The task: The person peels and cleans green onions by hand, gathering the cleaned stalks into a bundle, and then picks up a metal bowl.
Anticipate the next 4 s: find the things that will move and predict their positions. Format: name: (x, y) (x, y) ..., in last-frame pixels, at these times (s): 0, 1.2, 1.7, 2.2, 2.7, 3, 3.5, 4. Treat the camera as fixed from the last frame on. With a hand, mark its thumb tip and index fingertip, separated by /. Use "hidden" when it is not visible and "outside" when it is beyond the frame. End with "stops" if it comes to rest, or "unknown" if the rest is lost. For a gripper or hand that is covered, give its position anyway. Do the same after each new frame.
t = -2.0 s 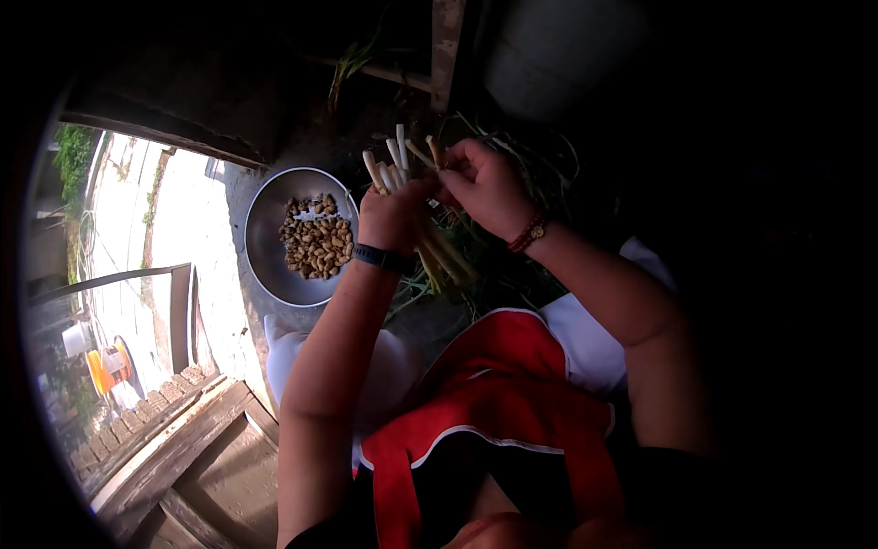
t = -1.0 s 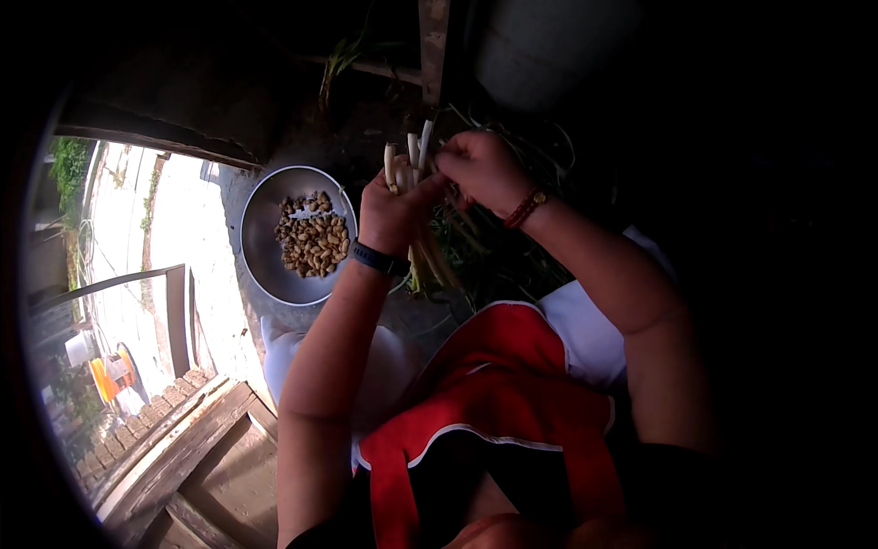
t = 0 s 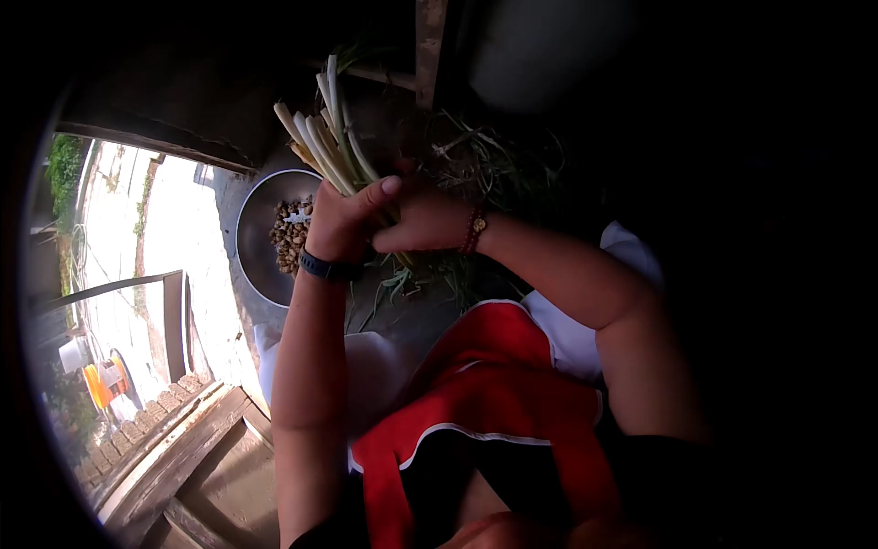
bundle of peeled green onions: (364, 185) (288, 301) (239, 302) (206, 287) (214, 253) (236, 261) (245, 327) (233, 352)
clump of onion leaves and peelings: (480, 176) (480, 176) (390, 192) (288, 83) (332, 67) (360, 91) stops
left hand: (392, 174)/(395, 158) (274, 248)/(294, 215) (229, 249)/(237, 226) (178, 250)/(185, 216) (188, 221)/(198, 193) (213, 214)/(227, 189) (197, 278)/(220, 239) (161, 307)/(170, 265)
right hand: (374, 249)/(364, 207) (447, 240)/(472, 203) (441, 186)/(451, 159) (302, 41)/(299, 12) outside (397, 99)/(388, 84) (429, 188)/(435, 181) (334, 210)/(331, 216)

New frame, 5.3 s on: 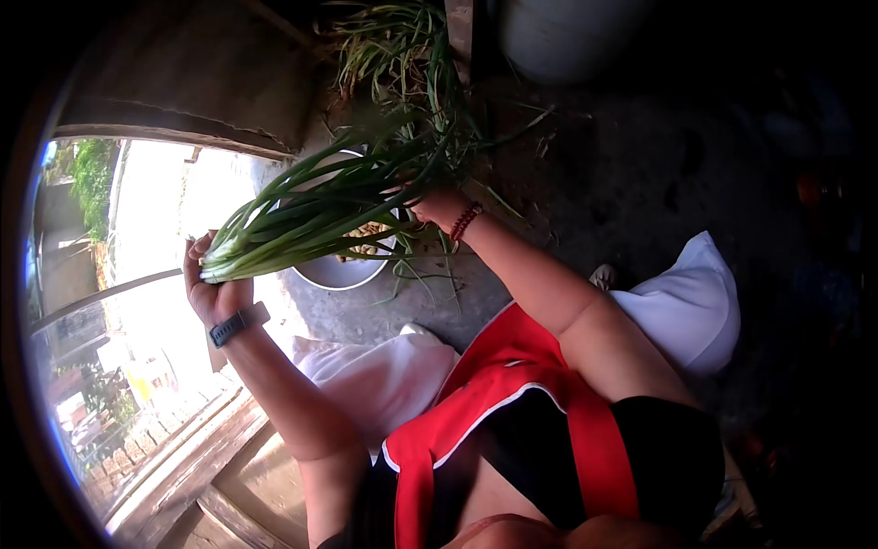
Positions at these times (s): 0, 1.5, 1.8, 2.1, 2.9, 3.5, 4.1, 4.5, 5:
bundle of peeled green onions: (295, 226) (310, 292) (326, 278) (338, 277) (316, 273) (321, 256) (331, 252) (323, 245) (320, 245)
left hand: (190, 245)/(192, 260) (248, 286)/(257, 233) (283, 255)/(288, 214) (297, 280)/(300, 232) (232, 250)/(241, 214) (199, 248)/(205, 223) (198, 245)/(201, 252) (207, 219)/(206, 244) (190, 232)/(192, 248)
right hand: (384, 189)/(380, 185) (384, 236)/(369, 233) (390, 214)/(379, 205) (463, 125)/(465, 128) (555, 84)/(544, 84) (475, 170)/(476, 164) (456, 153)/(455, 155) (503, 123)/(500, 124) (459, 177)/(461, 176)

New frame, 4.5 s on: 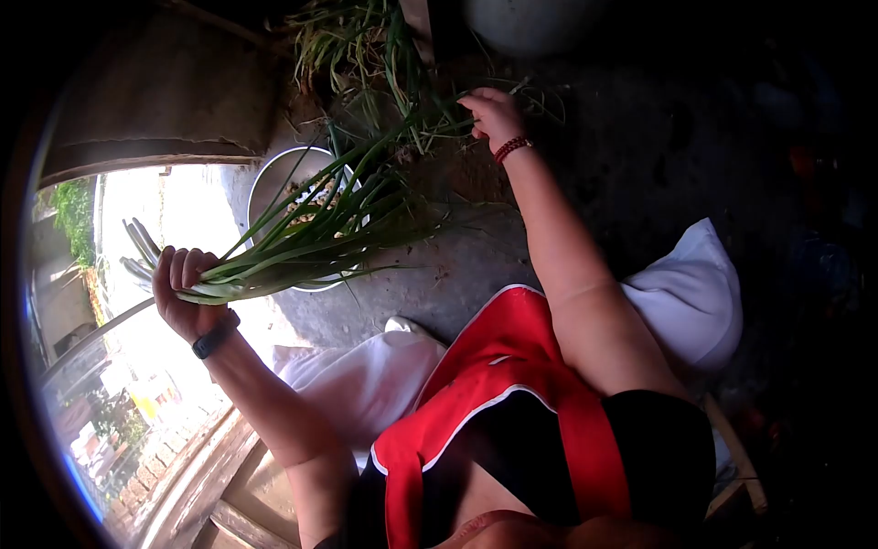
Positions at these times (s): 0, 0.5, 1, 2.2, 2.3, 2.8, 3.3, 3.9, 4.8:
bundle of peeled green onions: (281, 261) (279, 261) (271, 267) (273, 263) (274, 265) (249, 248) (246, 241) (244, 235) (234, 245)
left hand: (162, 256)/(166, 280) (149, 272)/(154, 287) (144, 283)/(150, 308) (142, 284)/(148, 307) (138, 286)/(146, 309) (135, 301)/(142, 322) (138, 295)/(147, 316) (135, 302)/(144, 321) (137, 307)/(147, 327)
right hand: (468, 102)/(465, 103) (426, 163)/(430, 161) (415, 152)/(413, 151) (438, 186)/(432, 172) (430, 183)/(426, 171) (485, 135)/(474, 139) (487, 103)/(484, 104) (373, 194)/(378, 181) (400, 173)/(388, 177)

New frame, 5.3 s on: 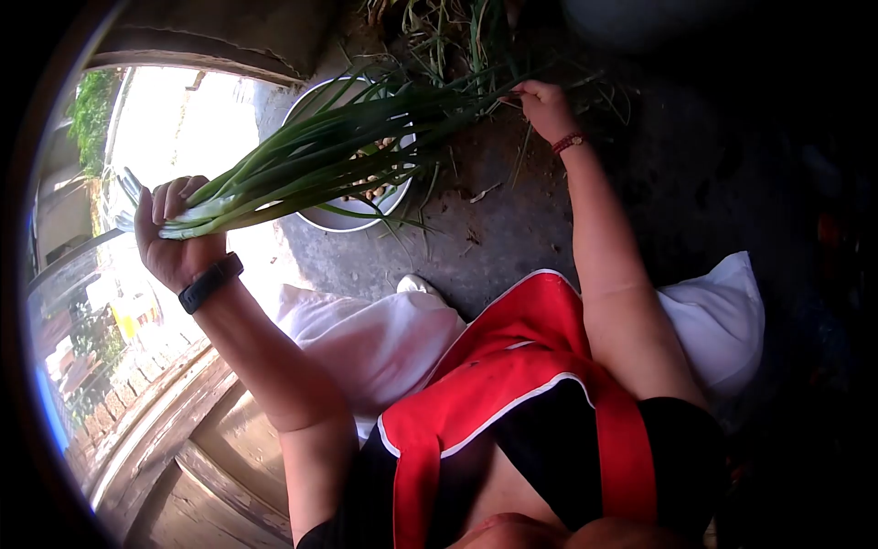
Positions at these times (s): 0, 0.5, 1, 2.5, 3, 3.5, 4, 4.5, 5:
bundle of peeled green onions: (281, 172) (303, 269) (334, 305) (275, 149) (271, 150) (263, 160) (245, 264) (223, 286) (190, 346)
metal bowl of peanuts: (350, 156) (350, 156) (350, 156) (350, 156) (350, 156) (350, 156) (350, 156) (339, 151) (287, 116)
left hand: (144, 191)/(151, 221) (147, 230)/(165, 192) (192, 326)/(198, 238) (119, 246)/(128, 266) (122, 247)/(132, 264) (112, 251)/(123, 270) (96, 300)/(109, 321) (189, 225)/(203, 191) (176, 302)/(186, 275)
right hand: (524, 94)/(509, 95) (560, 73)/(569, 46) (449, 164)/(438, 167) (547, 134)/(545, 143) (554, 129)/(548, 129) (572, 106)/(561, 99) (598, 111)/(608, 92) (412, 158)/(408, 159) (484, 143)/(478, 127)

